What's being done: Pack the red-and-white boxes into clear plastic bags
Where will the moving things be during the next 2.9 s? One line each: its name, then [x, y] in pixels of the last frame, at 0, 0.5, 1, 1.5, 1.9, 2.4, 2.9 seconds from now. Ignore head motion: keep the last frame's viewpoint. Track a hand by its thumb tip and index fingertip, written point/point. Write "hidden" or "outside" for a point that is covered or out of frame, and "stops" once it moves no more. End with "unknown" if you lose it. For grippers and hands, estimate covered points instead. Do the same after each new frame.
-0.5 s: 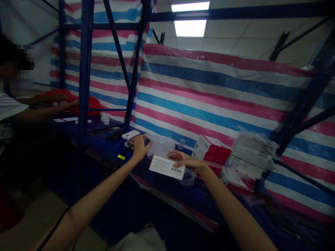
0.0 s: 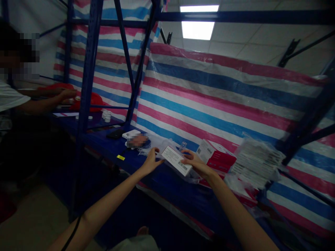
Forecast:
red-and-white box: [176, 160] [174, 158] [169, 156] [171, 162] [168, 164] stops
clear plastic bag: [164, 151] [165, 150] [164, 152] [164, 153] [167, 159] stops
left hand: [163, 158]/[160, 152] [159, 150]/[160, 152] [161, 150]/[161, 153] [158, 138]/[158, 141] [181, 150]/[179, 150] [178, 157]/[177, 139] [171, 150]/[170, 153]
right hand: [181, 161]/[181, 152] [177, 159]/[178, 150] [174, 161]/[177, 151] [186, 167]/[189, 168] [169, 152]/[171, 141] [182, 144]/[177, 146] [175, 150]/[172, 154]

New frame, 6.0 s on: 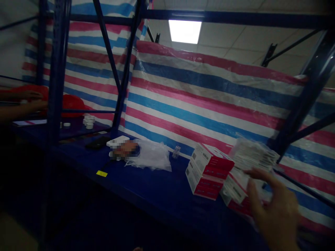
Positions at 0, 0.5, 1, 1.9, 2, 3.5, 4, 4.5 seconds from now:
clear plastic bag: [152, 155] [152, 155] [152, 155] [157, 158] [158, 158] [157, 176] [179, 187] [166, 181]
right hand: [242, 180]/[247, 168] [149, 161]/[146, 153] [151, 166]/[148, 163] [166, 162]/[161, 163] [167, 166]/[161, 166] [164, 194]/[160, 187] [206, 184]/[198, 180] [187, 184]/[177, 177]

